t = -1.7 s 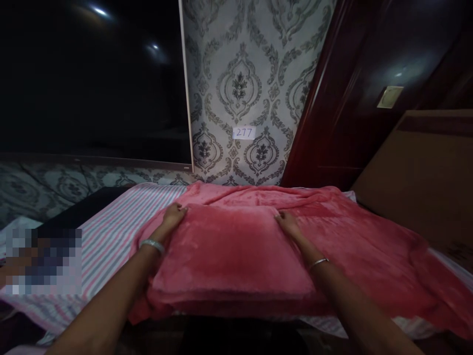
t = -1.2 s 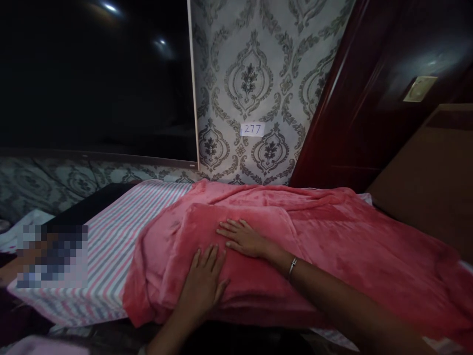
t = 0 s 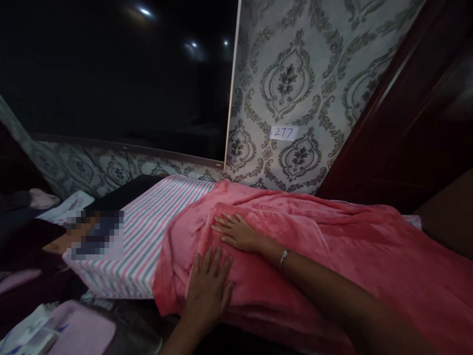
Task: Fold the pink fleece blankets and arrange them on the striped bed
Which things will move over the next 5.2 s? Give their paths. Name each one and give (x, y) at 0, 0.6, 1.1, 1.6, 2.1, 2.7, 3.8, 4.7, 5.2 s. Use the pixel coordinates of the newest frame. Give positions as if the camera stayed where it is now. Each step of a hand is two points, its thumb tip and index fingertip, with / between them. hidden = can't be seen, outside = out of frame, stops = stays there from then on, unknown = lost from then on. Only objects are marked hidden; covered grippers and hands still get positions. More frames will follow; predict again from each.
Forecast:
left hand: (227, 278)/(231, 257) (224, 276)/(231, 256) (229, 268)/(234, 252) (309, 246)/(317, 235) (300, 221)/(299, 217) (288, 236)/(292, 229) (263, 226)/(264, 215) (235, 216)/(236, 207) (260, 234)/(260, 219)
right hand: (219, 241)/(210, 228) (215, 212)/(214, 203) (288, 283)/(278, 257) (289, 294)/(284, 265) (289, 296)/(284, 265) (281, 297)/(271, 269) (256, 306)/(249, 274) (217, 319)/(212, 276) (288, 254)/(278, 239)

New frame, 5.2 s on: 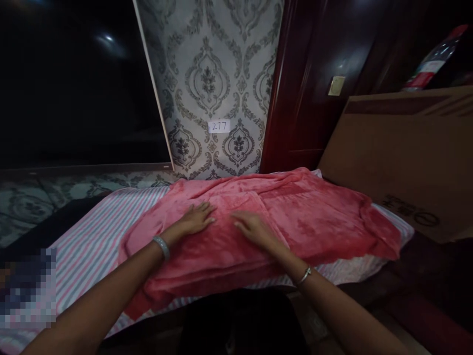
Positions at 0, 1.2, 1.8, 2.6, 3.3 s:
left hand: (215, 218)/(215, 206) (196, 218)/(192, 207) (201, 228)/(200, 215) (199, 268)/(207, 247) (182, 280)/(194, 257)
right hand: (234, 223)/(227, 216) (248, 212)/(246, 204) (237, 227)/(236, 215) (254, 258)/(242, 238) (264, 263)/(250, 244)

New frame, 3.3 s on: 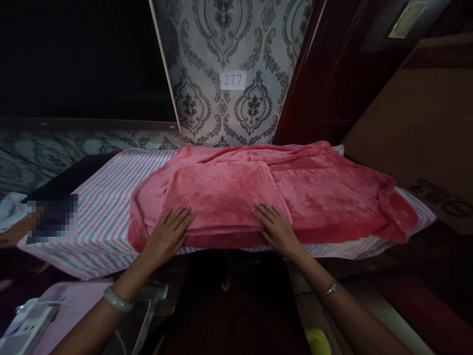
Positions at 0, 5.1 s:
folded pink fleece blanket: (223, 196) (447, 291)
left hand: (184, 233)/(195, 216) (443, 155)/(444, 142)
right hand: (262, 228)/(250, 210) outside

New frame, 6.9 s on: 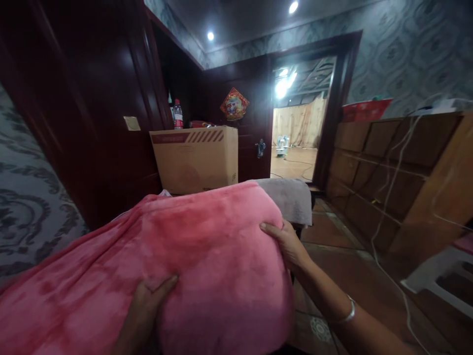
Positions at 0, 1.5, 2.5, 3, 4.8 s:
folded pink fleece blanket: (218, 262) hidden (274, 194) stops

